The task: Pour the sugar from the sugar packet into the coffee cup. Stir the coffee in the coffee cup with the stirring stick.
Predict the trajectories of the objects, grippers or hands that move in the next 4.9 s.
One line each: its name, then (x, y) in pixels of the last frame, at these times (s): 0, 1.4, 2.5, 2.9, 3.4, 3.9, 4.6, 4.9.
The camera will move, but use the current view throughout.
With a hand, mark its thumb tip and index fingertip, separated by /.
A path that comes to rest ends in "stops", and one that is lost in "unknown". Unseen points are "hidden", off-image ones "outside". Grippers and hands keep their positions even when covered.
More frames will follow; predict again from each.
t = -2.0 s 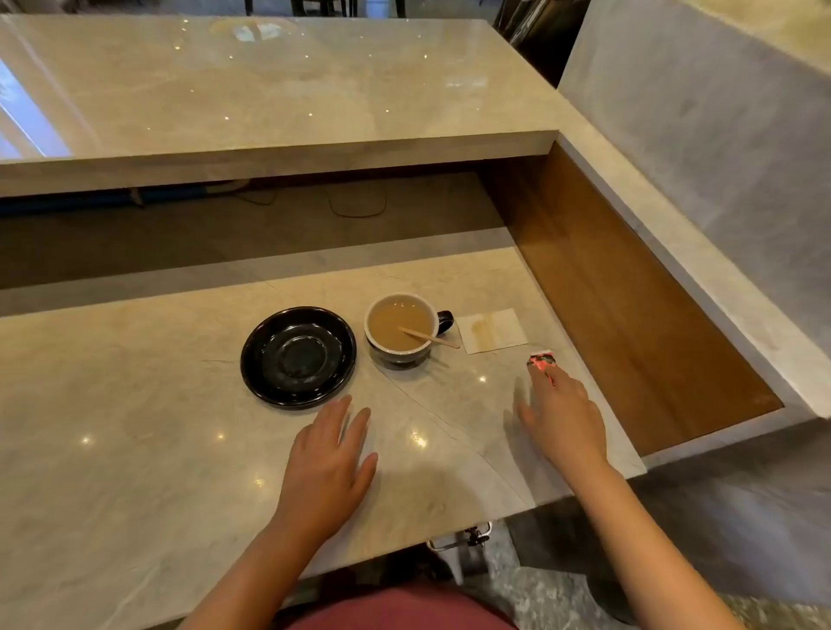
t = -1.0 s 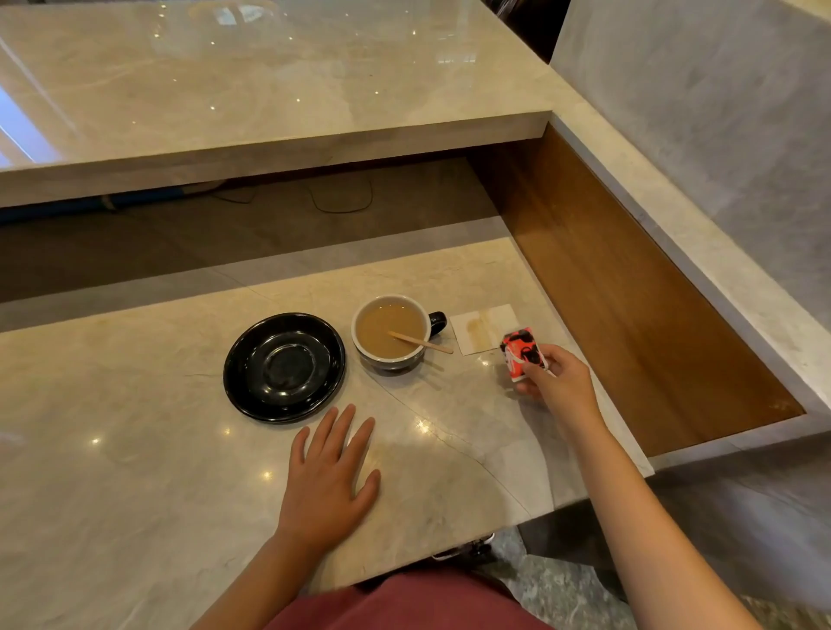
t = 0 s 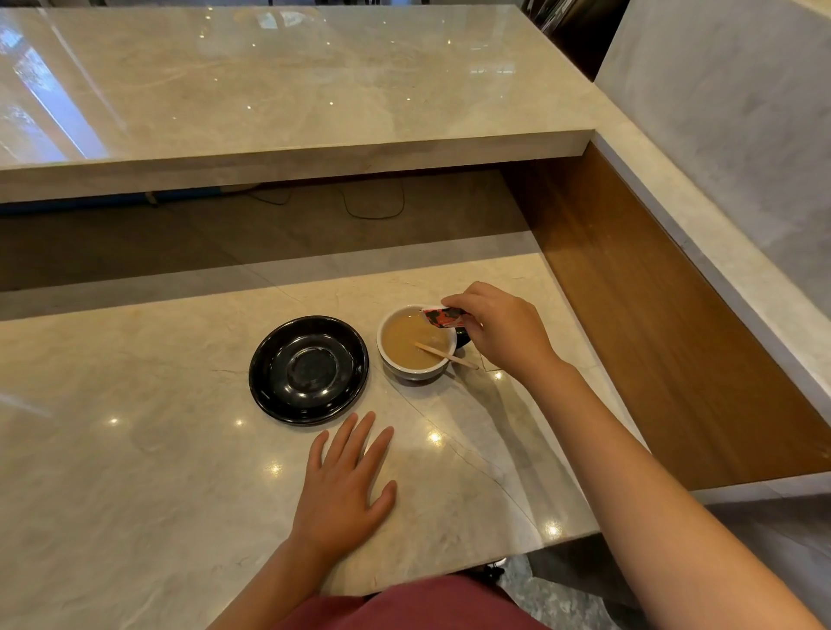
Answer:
red and black sugar packet: (445, 317) (575, 395) stops
wooden stirring stick: (445, 355) (445, 355) (445, 355) (426, 330) (459, 343) (429, 326) (432, 342) (427, 325)
right hand: (462, 308)/(444, 291) (587, 404)/(590, 388) (471, 381)/(469, 344) (445, 326)/(441, 317) (477, 330)/(468, 333) (451, 310)/(441, 311) (453, 325)/(442, 330) (450, 315)/(439, 313)

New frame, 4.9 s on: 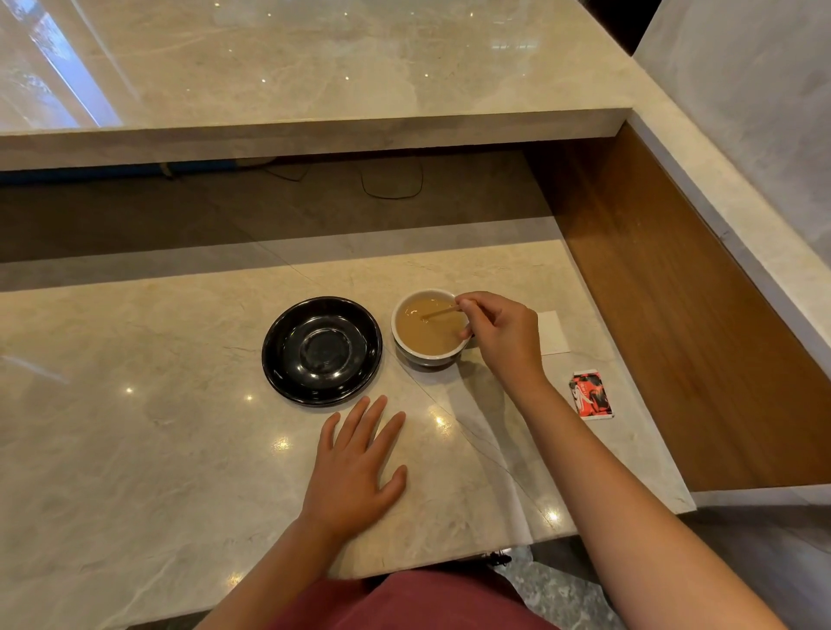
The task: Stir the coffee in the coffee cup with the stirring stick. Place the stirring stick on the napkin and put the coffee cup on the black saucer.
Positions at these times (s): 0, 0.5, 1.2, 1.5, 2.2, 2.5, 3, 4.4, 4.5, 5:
wooden stirring stick: (444, 310) (463, 331) (473, 317) (453, 330) (470, 321) (473, 338) (520, 334) (519, 347) stops
right hand: (469, 301)/(457, 299) (481, 314)/(471, 321) (489, 305)/(481, 310) (470, 314)/(461, 320) (485, 313)/(477, 317) (492, 322)/(480, 330) (581, 323)/(565, 323) (523, 386)/(523, 359) (492, 369)/(498, 319) (419, 366)/(407, 288)

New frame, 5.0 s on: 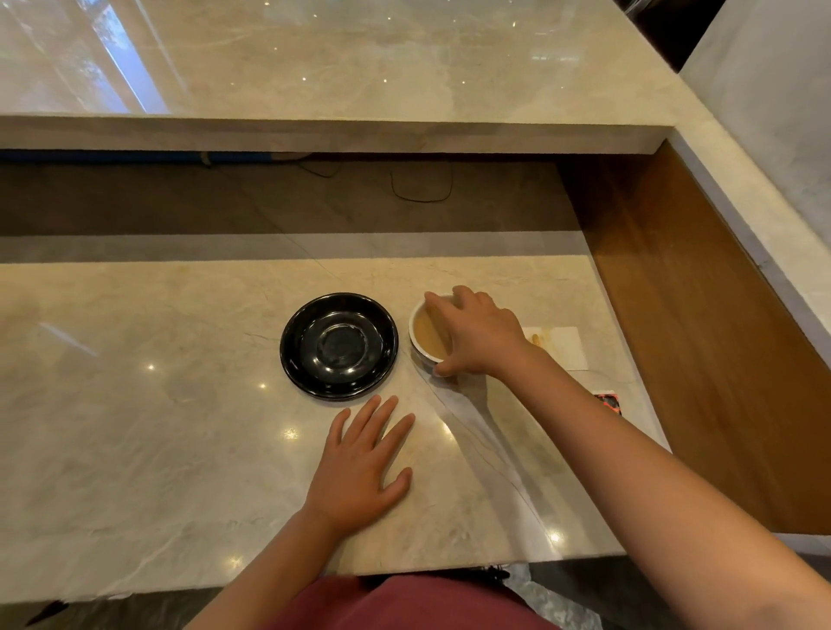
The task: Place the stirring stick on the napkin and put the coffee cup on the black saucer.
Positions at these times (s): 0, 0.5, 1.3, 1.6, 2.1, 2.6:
black coffee cup with white rim: (443, 331) (432, 331) (330, 330) stops
right hand: (433, 370)/(428, 291) (421, 368)/(422, 294) (319, 368)/(321, 293) (315, 367)/(316, 295) (320, 370)/(318, 292) (346, 335)/(359, 293)

